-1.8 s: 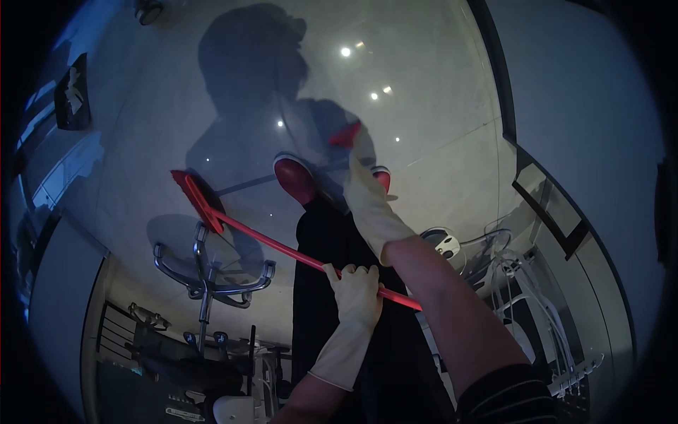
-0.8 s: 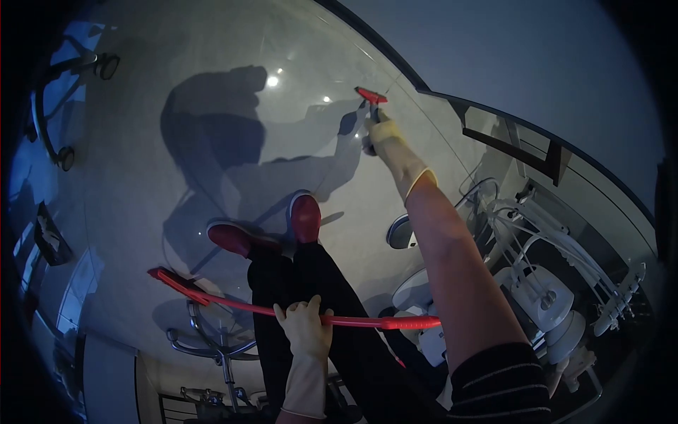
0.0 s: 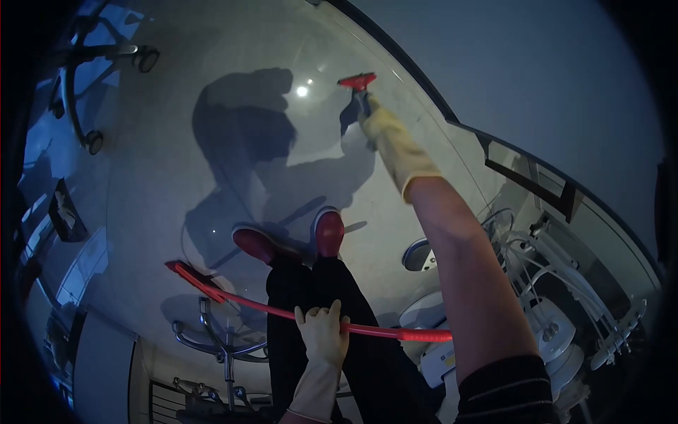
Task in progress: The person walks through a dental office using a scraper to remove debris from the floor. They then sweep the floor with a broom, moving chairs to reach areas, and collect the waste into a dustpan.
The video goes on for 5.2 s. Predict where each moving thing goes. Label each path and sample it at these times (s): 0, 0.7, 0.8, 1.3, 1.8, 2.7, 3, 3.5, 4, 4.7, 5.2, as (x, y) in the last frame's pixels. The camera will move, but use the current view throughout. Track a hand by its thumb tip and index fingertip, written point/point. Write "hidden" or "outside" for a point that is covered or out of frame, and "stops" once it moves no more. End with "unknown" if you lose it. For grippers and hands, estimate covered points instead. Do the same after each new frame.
red broom: (265, 308) (229, 304) (223, 303) (206, 300) (205, 299) (207, 387) outside hidden outside (119, 420) hidden
red scraper with gray handle: (360, 92) (254, 172) (187, 147) (158, 168) (135, 208) hidden hidden hidden outside outside hidden
dark rolling chair with white-backed backrest: (229, 387) (229, 387) (229, 387) (229, 387) (229, 387) (229, 387) (229, 387) (229, 387) (225, 405) (232, 396) (233, 396)
left hand: (344, 317)/(336, 303) (319, 315)/(306, 296) (313, 317)/(300, 298) (277, 316)/(258, 288) (263, 316)/(241, 287) (248, 408)/(253, 402) outside outside outside outside outside
right hand: (365, 118)/(366, 105) (270, 188)/(260, 168) (206, 165)/(204, 144) (165, 175)/(161, 155) (147, 217)/(148, 200) unknown

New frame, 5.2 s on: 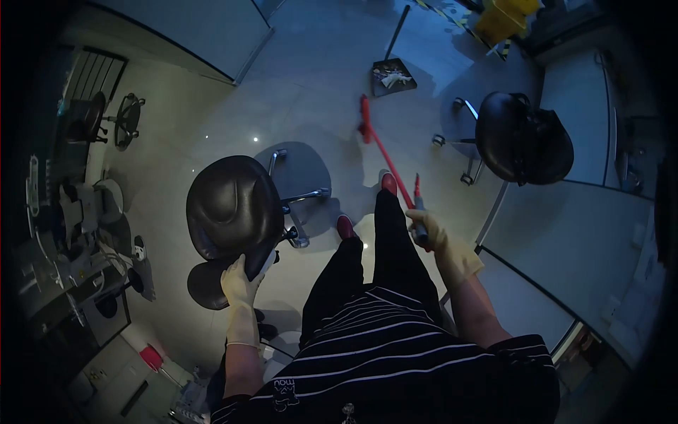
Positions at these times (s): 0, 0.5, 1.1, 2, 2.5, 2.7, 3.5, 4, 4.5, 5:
red broom: (388, 162) (334, 116) (294, 108) (187, 110) (234, 125) (207, 163) (303, 308) (207, 255) (244, 309) (166, 256)
red scraper with gray handle: (418, 198) (349, 138) (326, 116) (200, 94) (227, 83) (197, 128) (287, 290) (199, 232) (233, 288) (162, 239)
dark rolling chair with white-backed backrest: (236, 215) (244, 228) (286, 266) (320, 262) (383, 248) (387, 238) (416, 214) (417, 217) (371, 256) (365, 271)
left hand: (260, 277)/(242, 256) (276, 288)/(253, 264) (326, 302)/(317, 291) (366, 212)/(340, 236) (419, 179)/(411, 210) (400, 164)/(399, 194) (388, 148)/(400, 175) (371, 173)/(386, 190) (316, 275)/(331, 279) (286, 273)/(291, 265)
right hand: (407, 213)/(410, 216) (341, 148)/(349, 155) (319, 124)/(328, 131) (200, 95)/(205, 97) (232, 79)/(240, 71) (203, 124)/(209, 116) (289, 292)/(290, 281) (208, 229)/(208, 222) (233, 290)/(239, 279) (168, 241)/(171, 233)

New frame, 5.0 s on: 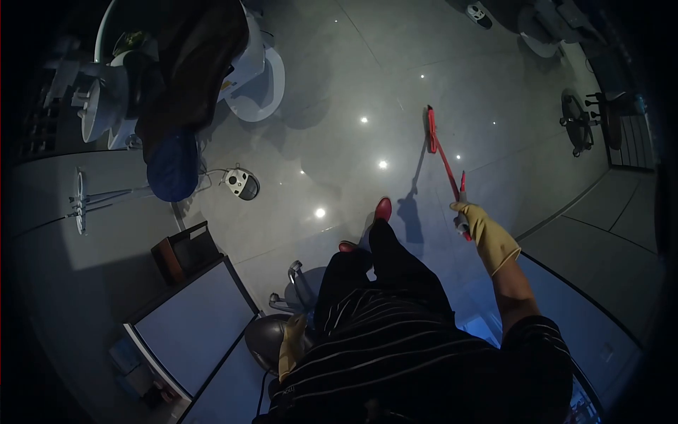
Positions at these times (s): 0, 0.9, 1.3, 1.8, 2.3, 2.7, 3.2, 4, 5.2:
red broom: (445, 164) (399, 102) (359, 200) (439, 167) (488, 309) (496, 253) (535, 243) (557, 191) (603, 155)
red scraper with gray handle: (463, 192) (418, 131) (385, 240) (436, 224) (478, 313) (486, 282) (526, 257) (560, 220) (604, 183)
left hand: (305, 316)/(309, 318) (244, 245)/(247, 248) (249, 227)/(254, 227) (253, 210)/(252, 210) (313, 235)/(312, 236) (378, 229)/(377, 229) (414, 229)/(407, 232) (470, 182)/(462, 182) (577, 170)/(568, 171)
right hand: (450, 207)/(453, 213) (403, 133)/(407, 141) (372, 251)/(377, 255) (420, 241)/(431, 240) (470, 315)/(462, 316) (479, 284)/(470, 287) (519, 250)/(514, 257) (559, 225)/(554, 230) (607, 190)/(600, 192)

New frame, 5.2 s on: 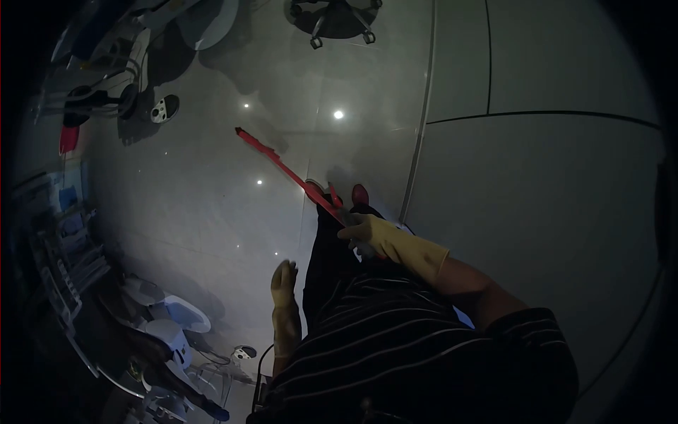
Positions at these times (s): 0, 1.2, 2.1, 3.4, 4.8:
red broom: (291, 175) (323, 136) (310, 144) (446, 90) (175, 152)
red scraper with gray handle: (339, 207) (413, 110) (405, 98) (463, 123) (187, 140)
left hand: (287, 265)/(290, 262) (337, 159)/(345, 166) (348, 174)/(355, 185) (357, 153)/(356, 157) (301, 259)/(306, 255)
right hand: (341, 234)/(344, 230) (408, 118)/(416, 120) (404, 108)/(403, 113) (451, 138)/(453, 145) (187, 150)/(196, 146)

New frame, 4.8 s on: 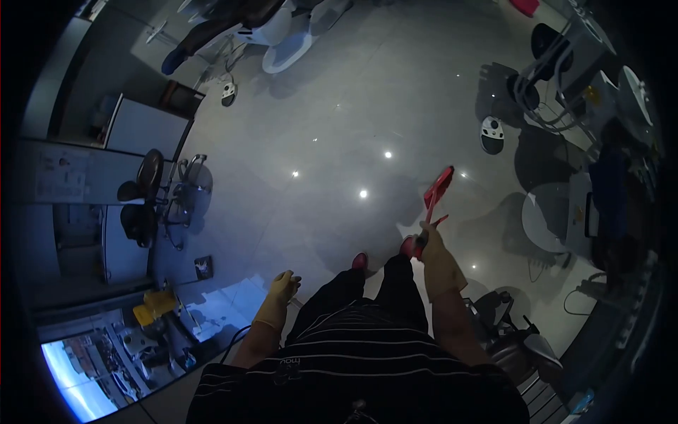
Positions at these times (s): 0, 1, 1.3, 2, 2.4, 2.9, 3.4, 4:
red broom: (432, 205) (289, 271) (278, 233) (180, 261) (159, 270) (147, 259) (135, 257) (136, 299)
red scraper with gray handle: (433, 226) (313, 258) (293, 223) (181, 239) (154, 253) (140, 246) (123, 238) (127, 281)
black long-handled dustpan: (203, 267) (203, 267) (203, 267) (203, 267) (203, 267) (203, 267) (202, 268) (197, 302)
left hand: (293, 273)/(295, 271) (289, 348)/(298, 345) (272, 335)/(280, 333) (209, 324)/(219, 323) (181, 319)/(190, 319) (154, 290)/(158, 298) (162, 290)/(165, 291) (161, 318)/(164, 319)
right hand: (426, 221)/(424, 231) (310, 264)/(322, 267) (297, 237)/(307, 234) (184, 244)/(190, 237) (155, 258)/(159, 253) (140, 251)/(142, 247) (122, 240)/(125, 236) (126, 279)/(129, 277)

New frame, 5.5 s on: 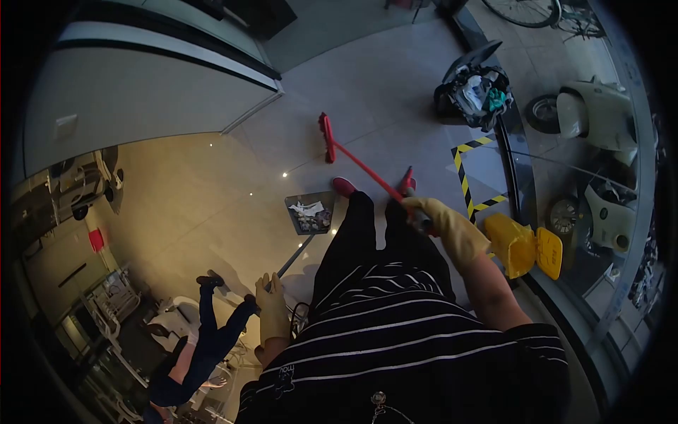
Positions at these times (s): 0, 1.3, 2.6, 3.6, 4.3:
red broom: (362, 166) (364, 63) (243, 147) (293, 158) (328, 162)
red scraper with gray handle: (408, 188) (371, 90) (286, 135) (340, 128) (394, 94)
black long-handled dustpan: (310, 213) (309, 212) (334, 211) stops
left hand: (258, 279)/(263, 276) (294, 287)/(295, 296) (320, 269)/(326, 268) (333, 157)/(342, 156) (345, 174)/(355, 163)
right hand: (401, 204)/(406, 213) (363, 102)/(378, 103) (291, 152)/(305, 136) (349, 141)/(357, 140) (392, 99)/(400, 96)

